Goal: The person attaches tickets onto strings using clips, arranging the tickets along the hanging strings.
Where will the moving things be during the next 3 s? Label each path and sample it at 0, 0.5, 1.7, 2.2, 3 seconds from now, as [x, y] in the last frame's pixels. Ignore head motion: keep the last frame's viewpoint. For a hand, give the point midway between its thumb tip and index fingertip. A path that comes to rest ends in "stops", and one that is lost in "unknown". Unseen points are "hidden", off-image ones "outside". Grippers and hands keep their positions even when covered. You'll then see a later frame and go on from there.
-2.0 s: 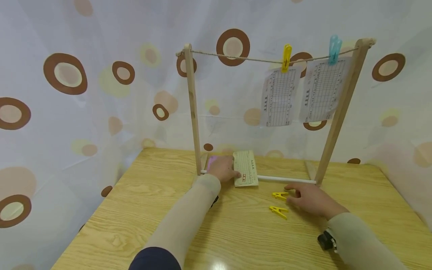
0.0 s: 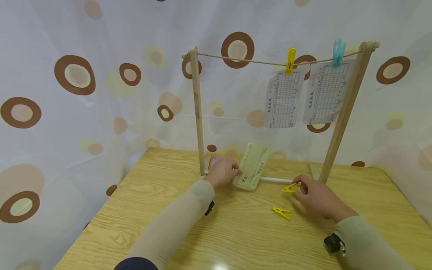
pale yellow paper ticket: [252, 167] [254, 163] [245, 141] [243, 127] [244, 105]
yellow clothespin: [290, 189] [289, 180] [287, 141] [286, 115] [272, 61]
left hand: [244, 172] [245, 170] [234, 154] [231, 141] [233, 119]
right hand: [293, 187] [291, 178] [293, 140] [293, 114] [280, 58]

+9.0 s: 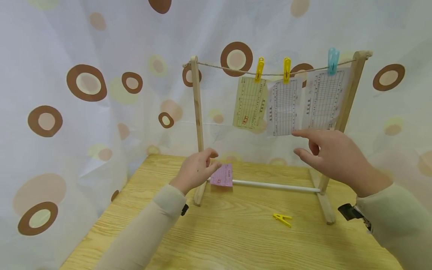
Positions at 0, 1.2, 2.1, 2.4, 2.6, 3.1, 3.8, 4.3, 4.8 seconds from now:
pink paper ticket: [221, 175] [221, 175] [220, 179] [224, 189] [227, 193] [232, 193] [232, 192] [231, 192] [229, 191]
yellow clothespin: [282, 219] [282, 219] [282, 219] [282, 218] [282, 219] [282, 219] [280, 218] [280, 219] [278, 210]
left hand: [225, 159] [218, 179] [218, 191] [222, 202] [223, 205] [228, 185] [234, 173] stops
right hand: [295, 144] [290, 192] [289, 222] [290, 222] [290, 222] [290, 222] [289, 221] [290, 219] [286, 209]

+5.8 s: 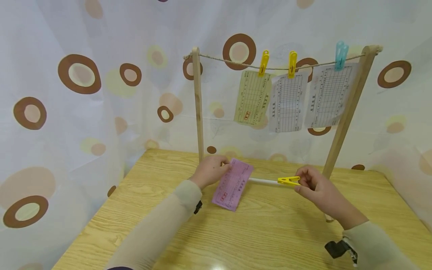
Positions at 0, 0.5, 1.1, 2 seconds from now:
pink paper ticket: [233, 184] [230, 174] [226, 165] [217, 131]
yellow clothespin: [288, 181] [290, 167] [285, 145] [268, 108]
left hand: [236, 166] [232, 162] [225, 153] [215, 118]
right hand: [296, 181] [296, 165] [292, 147] [280, 109]

